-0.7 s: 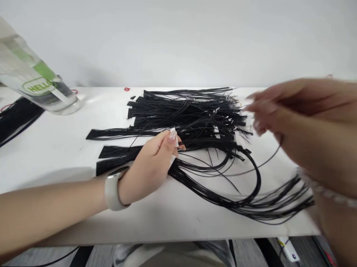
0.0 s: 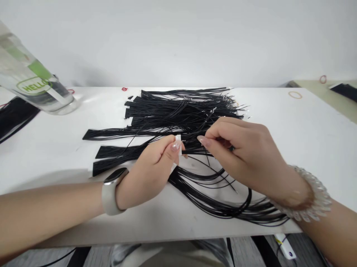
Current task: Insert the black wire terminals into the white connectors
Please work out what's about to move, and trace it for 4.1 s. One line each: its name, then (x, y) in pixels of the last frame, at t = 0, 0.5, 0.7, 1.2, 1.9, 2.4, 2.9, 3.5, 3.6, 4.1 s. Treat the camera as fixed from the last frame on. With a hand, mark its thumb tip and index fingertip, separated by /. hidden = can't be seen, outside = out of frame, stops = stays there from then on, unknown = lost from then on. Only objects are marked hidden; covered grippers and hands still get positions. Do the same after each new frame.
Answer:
white connector: (179, 144) (180, 149) (181, 153) (171, 138) (170, 136) (170, 136) (170, 138) (174, 142) (174, 142) (176, 145)
black wire harness: (220, 200) (221, 205) (223, 207) (231, 206) (226, 204) (227, 196) (222, 194) (216, 199) (215, 199) (215, 202)
left hand: (179, 140)/(175, 162) (181, 146)/(178, 166) (184, 148)/(181, 166) (172, 132)/(175, 150) (170, 132)/(174, 150) (172, 130)/(174, 148) (172, 132)/(174, 151) (177, 136)/(174, 159) (176, 136)/(174, 159) (178, 139)/(176, 161)
right hand: (207, 140)/(212, 148) (204, 145)/(205, 152) (202, 147)/(203, 153) (223, 148)/(251, 145) (191, 170)/(207, 181) (236, 137)/(240, 139) (283, 92)/(283, 58) (204, 143)/(209, 148) (204, 144)/(208, 149) (210, 140)/(209, 146)

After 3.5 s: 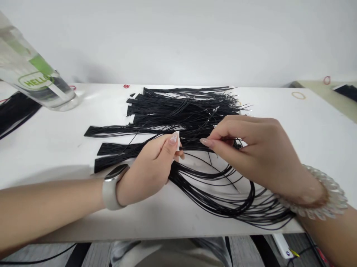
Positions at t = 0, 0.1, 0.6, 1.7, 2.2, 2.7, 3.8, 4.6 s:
white connector: (177, 140) (177, 140) (179, 143) (184, 151) (170, 135) (173, 136) (177, 139) (181, 143)
black wire harness: (220, 199) (219, 199) (219, 202) (220, 213) (231, 211) (230, 209) (222, 200) (220, 204)
left hand: (180, 134)/(176, 157) (180, 135)/(176, 157) (181, 137)/(179, 160) (184, 144)/(180, 170) (173, 128)/(172, 149) (172, 131)/(175, 149) (177, 135)/(179, 153) (181, 138)/(179, 160)
right hand: (208, 142)/(213, 147) (208, 142)/(212, 148) (214, 139)/(212, 145) (208, 151)/(210, 159) (226, 178)/(255, 163) (192, 170)/(214, 180) (315, 75)/outside (201, 140)/(203, 148)

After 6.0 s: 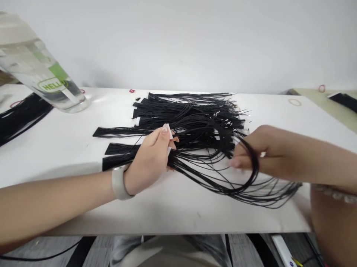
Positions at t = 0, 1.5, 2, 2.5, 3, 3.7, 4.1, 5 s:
white connector: (168, 131) (179, 138) (181, 142) (182, 143) (186, 148) (173, 132) (176, 134) (179, 136)
black wire harness: (222, 185) (224, 192) (219, 199) (219, 200) (218, 205) (225, 199) (229, 201) (221, 188)
left hand: (171, 126)/(173, 144) (178, 133)/(180, 151) (181, 136)/(182, 156) (183, 137)/(182, 158) (187, 143)/(184, 164) (174, 130)/(174, 151) (176, 131)/(176, 151) (179, 133)/(179, 151)

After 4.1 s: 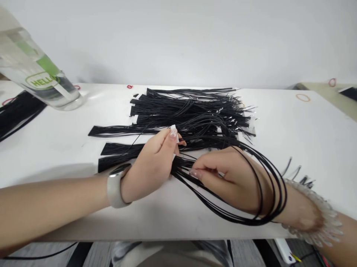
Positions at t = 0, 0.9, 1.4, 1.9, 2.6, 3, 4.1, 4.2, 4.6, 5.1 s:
white connector: (175, 133) (179, 136) (182, 140) (184, 142) (180, 140) (172, 131) (177, 134) (175, 134) (179, 139) (185, 143)
black wire harness: (233, 209) (225, 195) (221, 198) (222, 199) (219, 201) (228, 199) (224, 192) (224, 193) (221, 201) (220, 207)
left hand: (175, 130)/(176, 152) (178, 133)/(178, 152) (184, 137)/(180, 159) (185, 139)/(180, 161) (181, 136)/(178, 159) (173, 127)/(174, 149) (176, 131)/(174, 152) (177, 131)/(175, 153) (180, 136)/(180, 154) (185, 139)/(181, 163)

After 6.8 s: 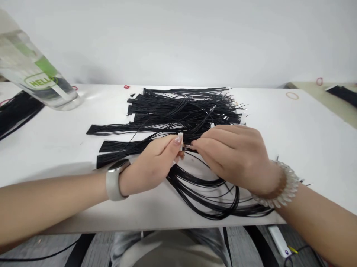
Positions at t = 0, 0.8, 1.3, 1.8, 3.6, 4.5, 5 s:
white connector: (181, 141) (180, 141) (182, 144) (166, 126) (160, 123) (160, 123) (172, 130)
black wire harness: (211, 199) (210, 201) (210, 204) (218, 190) (210, 167) (209, 165) (210, 182)
left hand: (183, 136)/(180, 159) (183, 136)/(175, 160) (185, 140)/(180, 162) (167, 121)/(170, 143) (163, 115)/(166, 137) (160, 117)/(167, 135) (171, 126)/(174, 144)
right hand: (202, 145)/(202, 151) (202, 145)/(201, 152) (199, 144)/(199, 149) (192, 170)/(207, 178) (237, 142)/(255, 146) unknown

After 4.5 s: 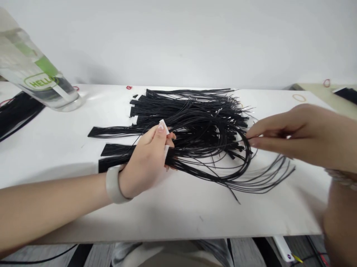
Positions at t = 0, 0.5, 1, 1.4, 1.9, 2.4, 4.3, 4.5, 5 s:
white connector: (165, 127) (177, 135) (184, 143) (184, 143) (186, 148) (168, 130) (176, 134) (178, 138) (186, 144)
black wire harness: (218, 174) (219, 193) (221, 201) (223, 202) (221, 208) (227, 192) (225, 198) (226, 204) (220, 211)
left hand: (165, 121)/(172, 140) (177, 130)/(179, 149) (185, 140)/(181, 162) (185, 141)/(183, 163) (188, 145)/(185, 166) (168, 126)/(173, 148) (175, 131)/(177, 151) (178, 134)/(180, 155) (187, 140)/(182, 164)

